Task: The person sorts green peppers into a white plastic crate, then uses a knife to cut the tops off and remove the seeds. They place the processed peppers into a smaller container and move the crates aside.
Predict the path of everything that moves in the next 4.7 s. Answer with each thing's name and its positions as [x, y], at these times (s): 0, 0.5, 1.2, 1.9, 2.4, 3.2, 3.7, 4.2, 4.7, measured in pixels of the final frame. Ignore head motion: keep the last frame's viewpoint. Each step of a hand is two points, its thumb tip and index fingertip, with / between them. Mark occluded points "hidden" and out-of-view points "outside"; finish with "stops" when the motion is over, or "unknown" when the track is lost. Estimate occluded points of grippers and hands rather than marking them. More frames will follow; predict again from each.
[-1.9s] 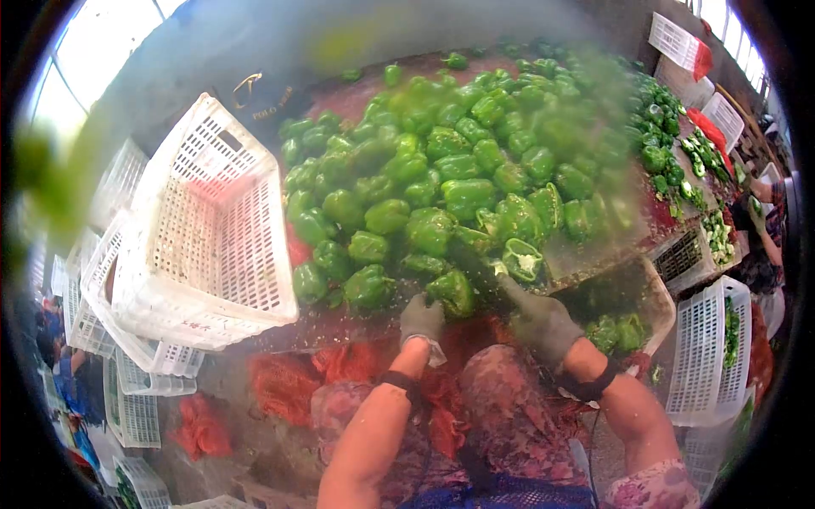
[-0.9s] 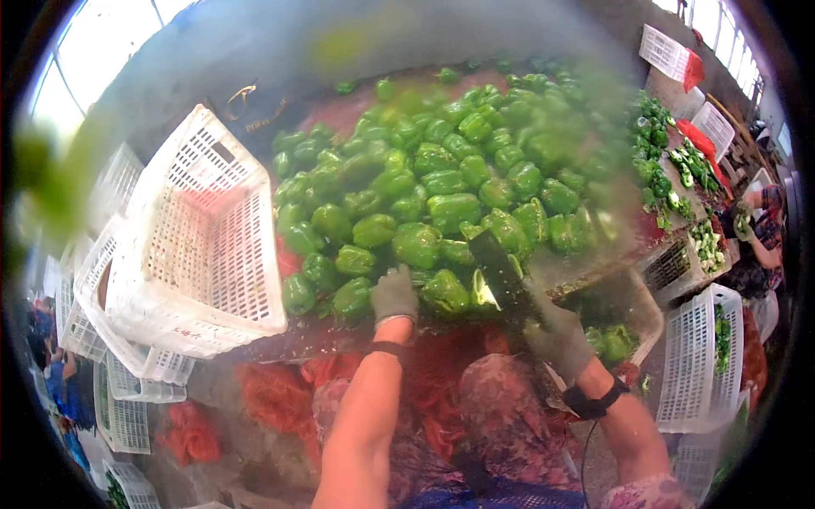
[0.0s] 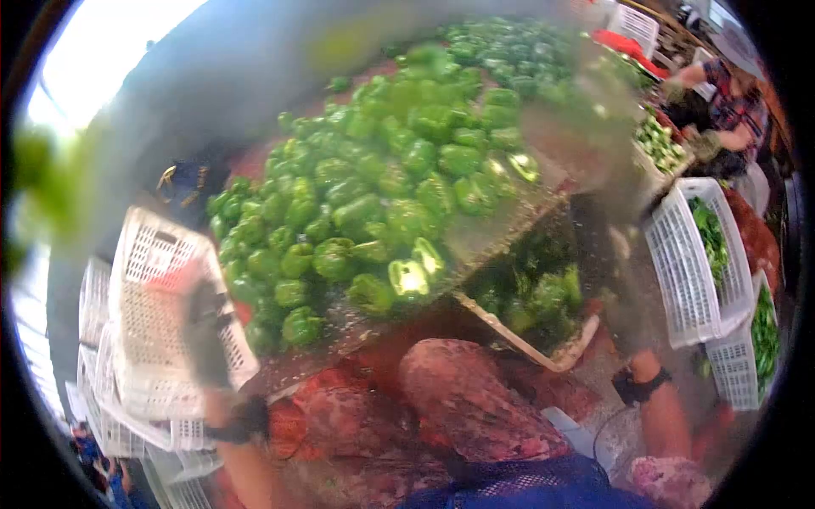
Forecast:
cleaver knife: [592, 244] [479, 263] [421, 298] [417, 287] [358, 285] [363, 278] [317, 274] [327, 289] [448, 202]
green pepper with pale core: [302, 326] [302, 326] [302, 326] [302, 326] [302, 326] [331, 314] [336, 308] [324, 320] [327, 320]
left hand: [218, 300]/[206, 271] [72, 409]/[64, 390] unknown
right hand: [608, 295]/[616, 255] [521, 310]/[509, 268] [479, 316]/[450, 287] [470, 315]/[443, 282] [407, 305]/[370, 281] [393, 311]/[359, 284] [349, 314]/[312, 278] [356, 319]/[322, 286] [460, 248]/[446, 205]

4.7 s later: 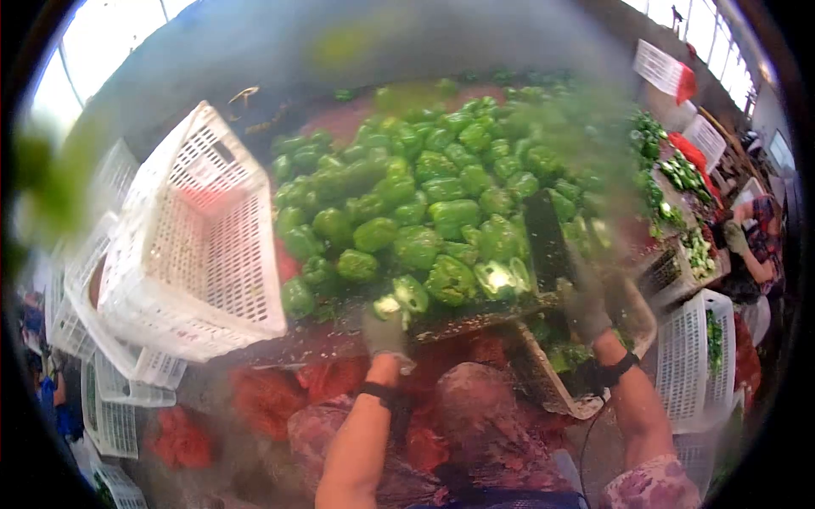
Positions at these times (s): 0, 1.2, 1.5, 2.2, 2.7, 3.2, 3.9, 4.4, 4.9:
cleaver knife: [546, 239] [620, 221] stops
green pepper with pale core: [387, 308] [438, 284] [464, 302] [427, 276] [408, 305] [437, 295] [468, 292] [476, 288] [482, 322]
left hand: [401, 306]/[385, 307] [439, 305]/[435, 293] [463, 308]/[458, 297] [432, 284]/[424, 267] [407, 291]/[406, 260] [432, 282]/[439, 268] [474, 291]/[466, 270] [464, 274]/[471, 258] [470, 278]/[487, 272]
right hand: [563, 282]/[571, 241] [611, 245]/[619, 224] [494, 327]/[482, 294] [448, 308]/[436, 299] [452, 309]/[442, 280] [449, 308]/[440, 275] [477, 309]/[473, 278] [497, 290]/[501, 297] [489, 345]/[475, 317]

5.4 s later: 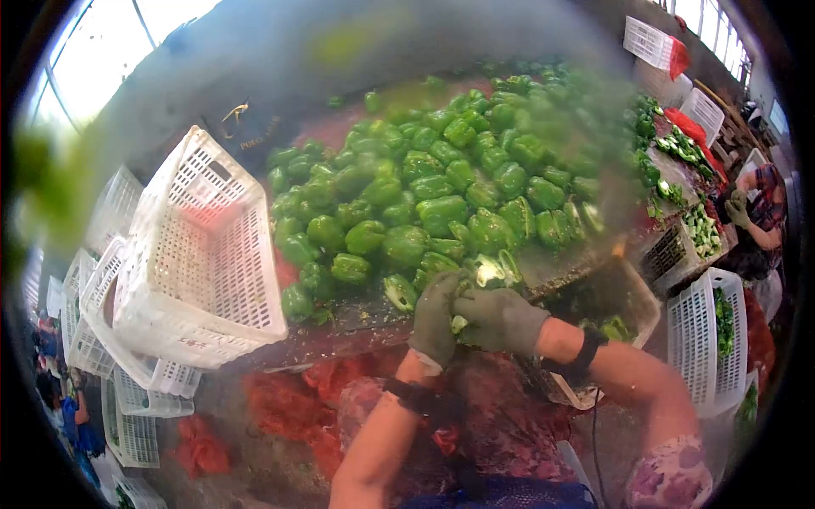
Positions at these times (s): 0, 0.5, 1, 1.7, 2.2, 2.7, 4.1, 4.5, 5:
green pepper with pale core: [460, 318] [464, 300] [509, 258] [548, 239] [493, 296] hidden outside [215, 443] hidden
left hand: [457, 280]/[465, 272] [445, 277]/[461, 269] [493, 270]/[485, 247] [520, 288]/[516, 265] [501, 306]/[488, 282] [479, 296]/[448, 254] [275, 501]/[259, 487] [303, 385]/[290, 358] [192, 280]/[151, 258]
right hand: [463, 336]/[459, 313] [560, 302]/[567, 276] [490, 288]/[485, 289] [549, 275]/[546, 254] [519, 291]/[504, 279] [544, 271]/[542, 244] [586, 324]/[579, 316] [579, 357]/[578, 343] [579, 363]/[578, 347]

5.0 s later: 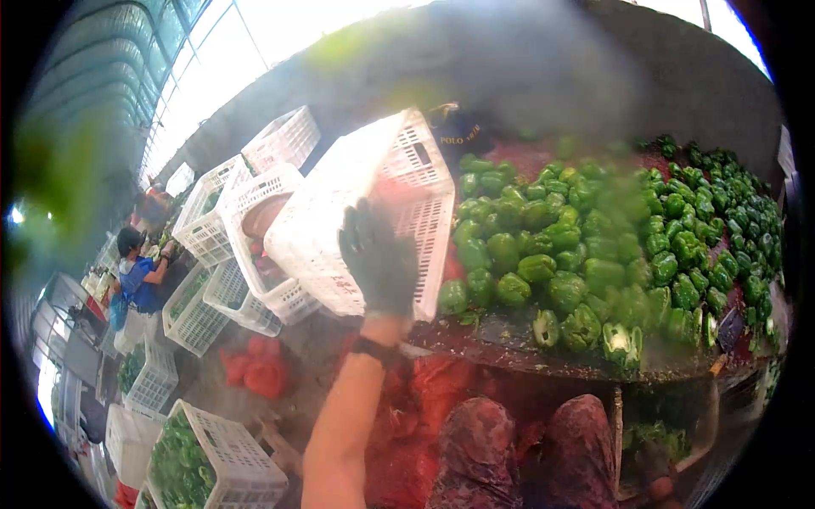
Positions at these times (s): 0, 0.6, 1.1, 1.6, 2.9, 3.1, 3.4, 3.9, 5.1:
white plastic crate: [369, 216] [363, 229] [365, 268] [353, 303] [252, 430] [226, 454] [209, 492] outside outside
left hand: [403, 237]/[380, 200] [366, 269]/[353, 258] [411, 335]/[384, 300] [288, 417]/[279, 404] outside/[337, 507] outside outside outside outside
right hand: [636, 458]/[643, 444] [657, 377]/[661, 363] [424, 257]/[406, 249] [348, 299]/[343, 287] outside outside outside outside outside

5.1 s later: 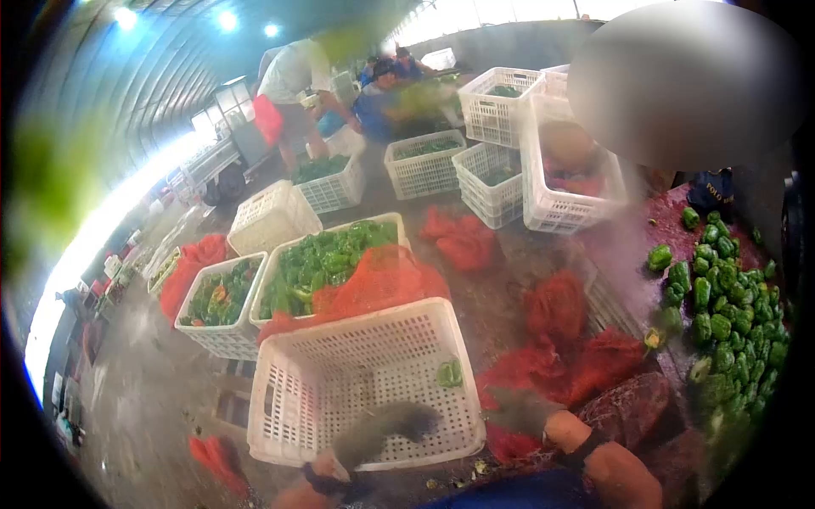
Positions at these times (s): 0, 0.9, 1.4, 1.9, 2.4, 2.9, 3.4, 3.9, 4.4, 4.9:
white plastic crate: [364, 384] [356, 406] [352, 411] [335, 405] [427, 396] [412, 402] [366, 390] [465, 380] stops
red mesh bag: [376, 286] [378, 296] [380, 299] [481, 316] [531, 309] [514, 289] stops
left hand: [409, 411]/[432, 418] [303, 337]/[306, 330] [333, 309]/[334, 311] [553, 365]/[549, 358] [541, 203]/[542, 203] [479, 383]/[484, 354] [422, 346]/[438, 334] [546, 348]/[552, 331] [661, 330]/[657, 324] [643, 334]/[640, 332]
right hand: [484, 413]/[488, 391] [448, 469]/[471, 447] [445, 478]/[464, 457] [432, 483]/[453, 467] [607, 422]/[614, 396] [714, 430]/[719, 413] [715, 439]/[720, 424] [718, 456]/[723, 447] [713, 438]/[717, 430] [707, 444]/[713, 433]

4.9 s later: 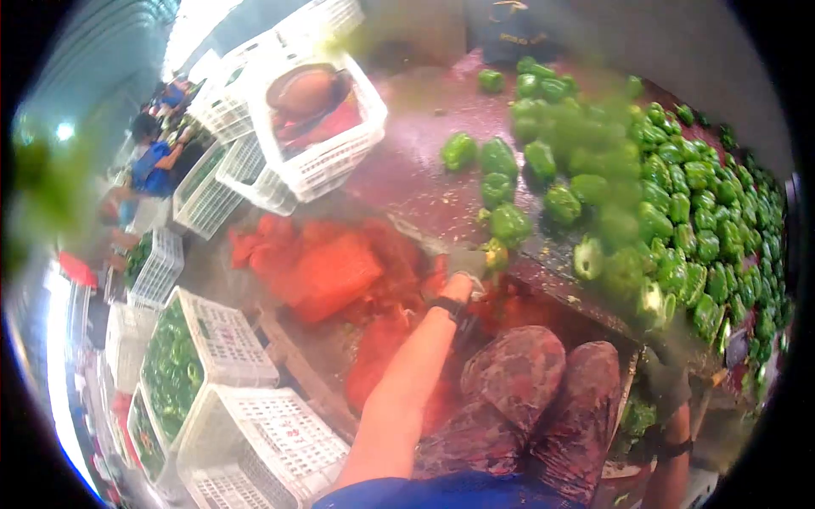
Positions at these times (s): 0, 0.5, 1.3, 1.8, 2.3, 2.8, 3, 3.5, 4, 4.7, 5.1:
yellowish green pepper: [494, 256] [580, 274] [656, 376] [644, 379] [653, 382] [655, 393] [655, 397] [681, 387] [680, 402] [667, 394] [670, 395]
left hand: [479, 254]/[476, 250] [554, 269]/[555, 254] [654, 349]/[673, 353] [652, 384]/[654, 350] [660, 364]/[661, 348] [664, 384]/[658, 361] [669, 363]/[666, 361] [702, 391]/[681, 388] [693, 417]/[689, 399] [677, 394]/[672, 384] [673, 402]/[680, 389]
right hand: [649, 352]/[652, 335] [584, 306]/[597, 261] [651, 420]/[676, 384] [652, 400]/[674, 374] [669, 375]/[672, 358] [675, 372]/[684, 352] [678, 380]/[678, 355] [691, 404]/[695, 387] [687, 398]/[678, 388] [718, 399]/[713, 391] [698, 405]/[694, 382]

